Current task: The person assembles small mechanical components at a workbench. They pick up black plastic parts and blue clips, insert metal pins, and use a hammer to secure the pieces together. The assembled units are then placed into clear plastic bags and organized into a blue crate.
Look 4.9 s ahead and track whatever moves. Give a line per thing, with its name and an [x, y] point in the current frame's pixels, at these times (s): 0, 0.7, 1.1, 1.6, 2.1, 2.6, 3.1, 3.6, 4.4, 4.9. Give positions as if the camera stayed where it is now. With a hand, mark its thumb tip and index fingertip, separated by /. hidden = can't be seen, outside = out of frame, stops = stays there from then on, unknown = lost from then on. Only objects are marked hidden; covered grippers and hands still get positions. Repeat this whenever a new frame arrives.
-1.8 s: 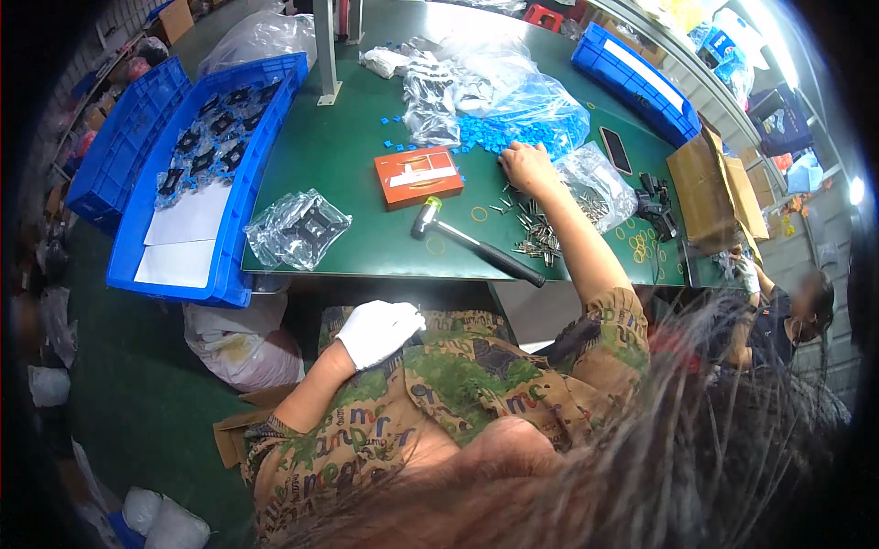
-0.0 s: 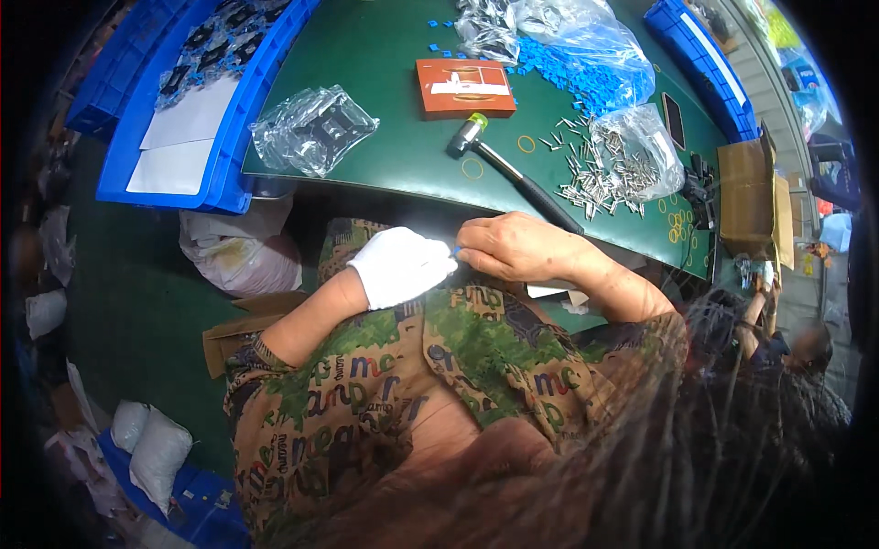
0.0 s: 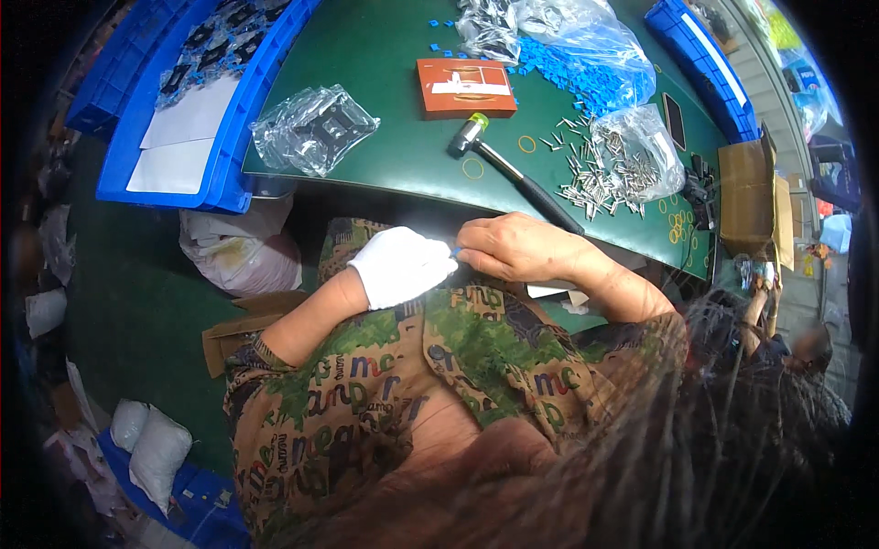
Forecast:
black cross-shaped bracket with blue tips: [459, 272] [418, 234] [393, 210] [456, 226] [461, 233] [463, 235] [470, 253] [473, 264] [465, 228] [457, 237]
left hand: [448, 265]/[434, 266] [439, 272]/[435, 276] [375, 200]/[397, 193] [438, 208]/[455, 202] [448, 214]/[465, 210] [451, 214]/[468, 212] [453, 243]/[471, 239] [452, 260]/[469, 249] [456, 221]/[456, 205] [448, 226]/[448, 212]
right hand: [466, 260]/[468, 252] [439, 266]/[465, 280] [566, 180]/[567, 171] [595, 171]/[595, 165] [599, 171]/[603, 168] [592, 165]/[596, 162] [583, 166]/[597, 155] [588, 167]/[591, 161] [483, 222]/[486, 211] [461, 218]/[467, 208]

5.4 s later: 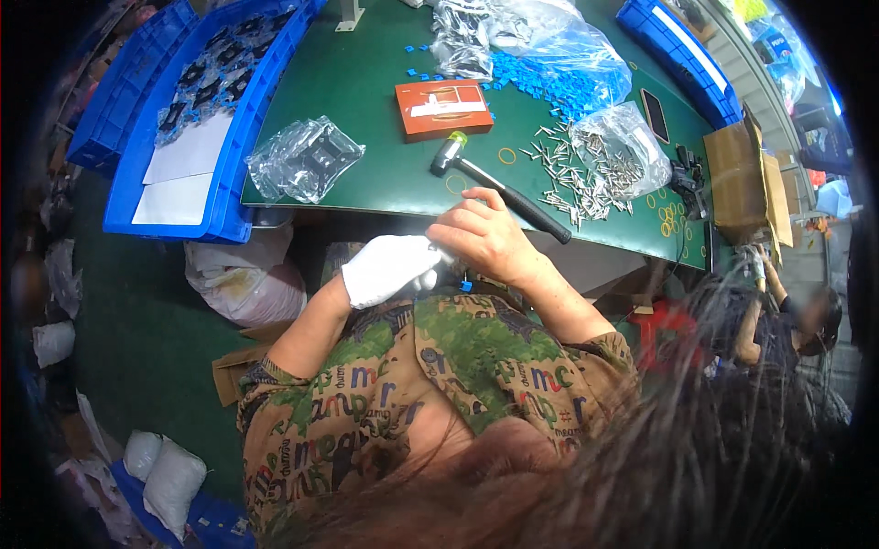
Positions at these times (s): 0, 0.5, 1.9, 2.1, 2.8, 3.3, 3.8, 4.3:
black cross-shaped bracket with blue tips: [448, 270] [450, 274] [426, 264] [441, 283] [436, 279] [434, 276] [440, 279] [441, 282]
small metal pin: hidden hidden [416, 227] [438, 249] [429, 243] [428, 242] [435, 245] [438, 248]
right hand: [454, 247]/[432, 232] [448, 248]/[431, 232] [495, 189]/[490, 177] [537, 111]/[536, 106] [497, 94]/[494, 86] [508, 106]/[496, 101] [518, 105]/[518, 98] [508, 112]/[522, 112]

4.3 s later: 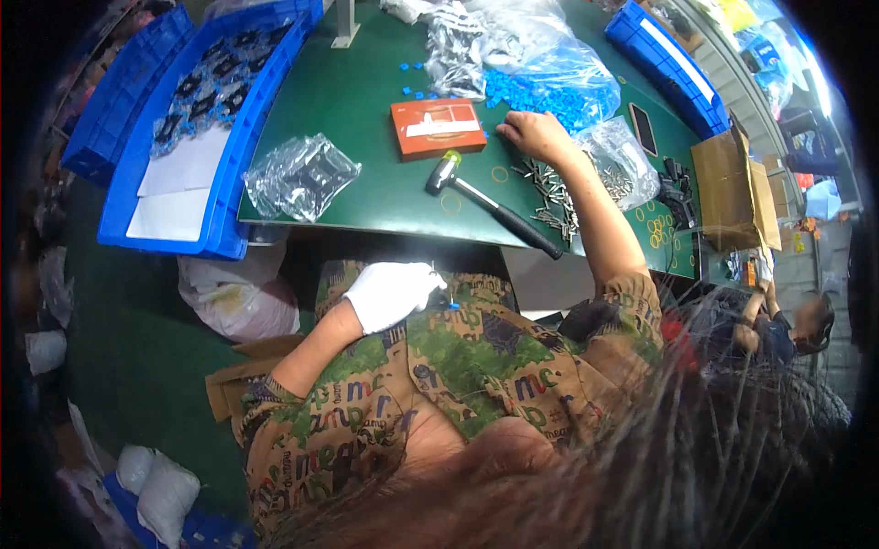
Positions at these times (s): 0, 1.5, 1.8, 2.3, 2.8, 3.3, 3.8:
black cross-shaped bracket with blue tips: [435, 299] [444, 310] [445, 310] [448, 311] [447, 315] [450, 318] [453, 306]
small blue plastic clip: [496, 130] hidden hidden [452, 277] [449, 289] hidden hidden
left hand: [429, 288]/[437, 294] [441, 302]/[432, 308] [440, 305]/[433, 308] [446, 305]/[440, 308] [446, 308]/[435, 309] [445, 313]/[438, 313] [444, 306]/[447, 310]
right hand: [499, 130]/[512, 129] [453, 292]/[455, 285] [454, 293]/[457, 285] [461, 280]/[468, 270] [462, 295]/[461, 286] [462, 305]/[464, 293] [443, 294]/[470, 302]

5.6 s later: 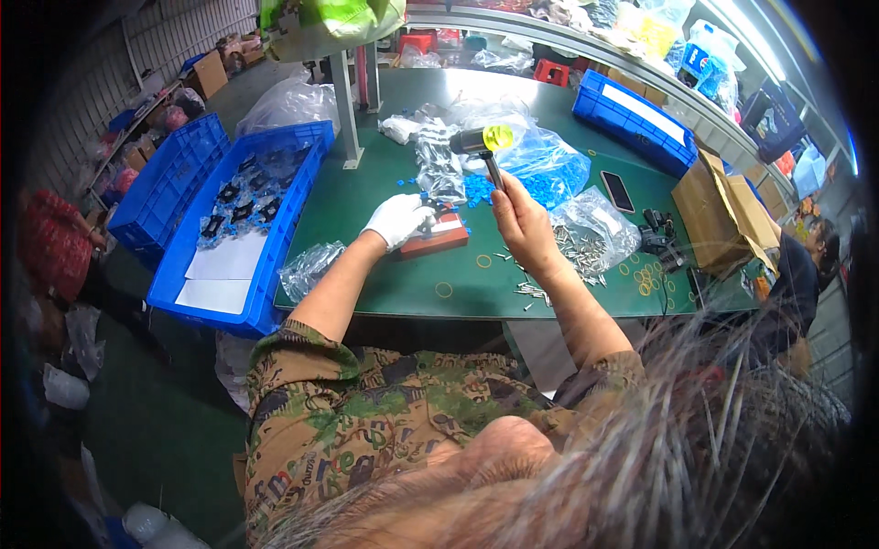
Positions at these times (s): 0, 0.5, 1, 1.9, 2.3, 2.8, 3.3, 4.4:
black cross-shaped bracket with blue tips: [438, 218] [438, 217] [426, 214] [435, 217] [438, 215] [424, 212] [411, 204] [435, 209]
yellow-tipped hammer with black grip: [503, 195] [482, 226] [502, 239] [498, 228] [491, 202] [513, 232] [515, 237] [506, 203]
left hand: [430, 213]/[425, 221] [431, 214]/[428, 224] [414, 219]/[409, 203] [427, 216]/[417, 205] [432, 216]/[421, 208] [418, 214]/[408, 195] [413, 212]/[402, 206] [435, 212]/[419, 212]
right hand: [493, 196]/[492, 175] [474, 227]/[474, 209] [497, 239]/[499, 222] [492, 230]/[493, 213] [483, 205]/[484, 186] [507, 226]/[505, 214] [508, 236]/[507, 223] [499, 200]/[497, 183]

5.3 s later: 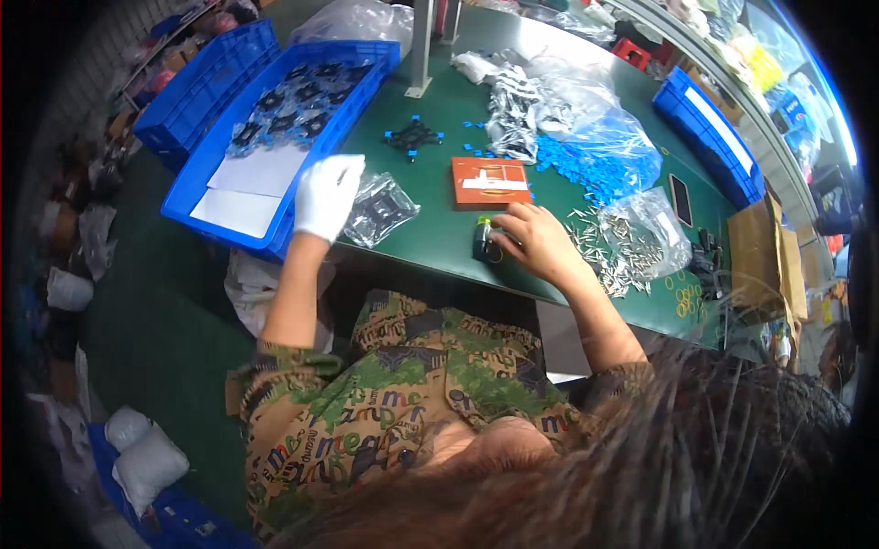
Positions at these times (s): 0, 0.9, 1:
clear plastic bag with dark part: [380, 209] [389, 182] [386, 181]
left hand: [361, 163]/[359, 157] [401, 209]/[371, 160] [403, 205]/[378, 159]
right hand: [493, 237]/[498, 227] [432, 178]/[431, 172] [431, 179]/[430, 172]

